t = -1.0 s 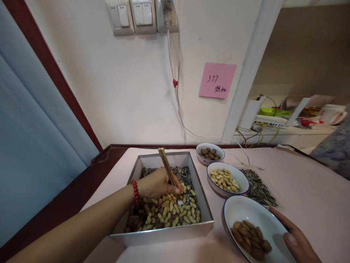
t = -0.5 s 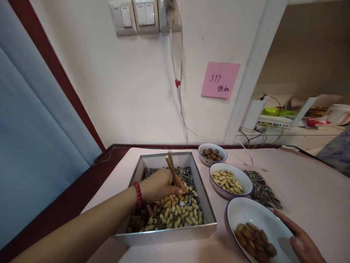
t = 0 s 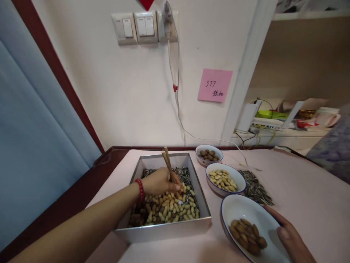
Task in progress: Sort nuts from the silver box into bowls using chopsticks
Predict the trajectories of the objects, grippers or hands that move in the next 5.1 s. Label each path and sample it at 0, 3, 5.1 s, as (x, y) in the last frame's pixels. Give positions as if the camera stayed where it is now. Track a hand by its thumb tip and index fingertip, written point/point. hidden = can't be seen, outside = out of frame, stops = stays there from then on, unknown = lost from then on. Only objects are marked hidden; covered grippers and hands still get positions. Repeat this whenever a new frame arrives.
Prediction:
pair of wooden chopsticks: (171, 172) (171, 149) (165, 150)
left hand: (181, 190)/(181, 189) (192, 163)/(189, 164) (183, 163)/(181, 166)

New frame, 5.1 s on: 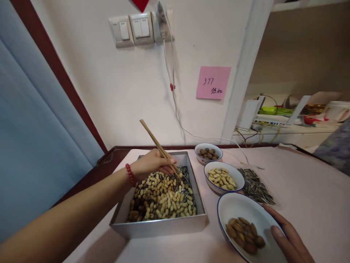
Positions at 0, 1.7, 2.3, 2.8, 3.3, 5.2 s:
pair of wooden chopsticks: (161, 148) (180, 164) (183, 171) (169, 152) (192, 130) (175, 163)
left hand: (178, 162)/(177, 164) (192, 182)/(190, 180) (189, 187)/(191, 187) (187, 169)/(184, 171) (212, 151)/(212, 153) (185, 181)/(187, 180)

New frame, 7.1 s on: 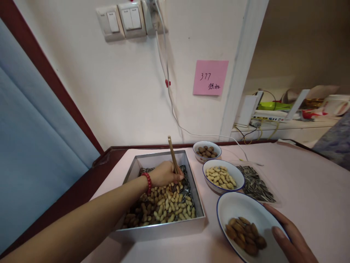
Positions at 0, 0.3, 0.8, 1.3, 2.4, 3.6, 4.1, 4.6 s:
pair of wooden chopsticks: (175, 161) (156, 141) (182, 124) (169, 162) (159, 145) (175, 165) (174, 165) (164, 124)
left hand: (183, 178)/(183, 179) (178, 158)/(176, 159) (207, 148)/(206, 149) (180, 184)/(179, 182) (181, 166)/(179, 168) (190, 189)/(187, 187) (191, 191)/(186, 189) (192, 141)/(191, 144)

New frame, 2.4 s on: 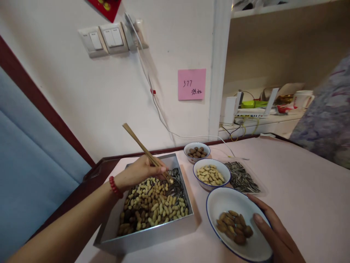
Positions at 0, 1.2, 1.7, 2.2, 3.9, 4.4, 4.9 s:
pair of wooden chopsticks: (147, 152) (166, 169) (165, 170) (149, 132) (170, 180) (168, 172) (158, 131)
left hand: (169, 170)/(168, 172) (181, 191)/(179, 190) (182, 192)/(178, 191) (176, 145)/(176, 148) (178, 199)/(183, 199) (179, 193)/(180, 193) (185, 148)/(186, 148)

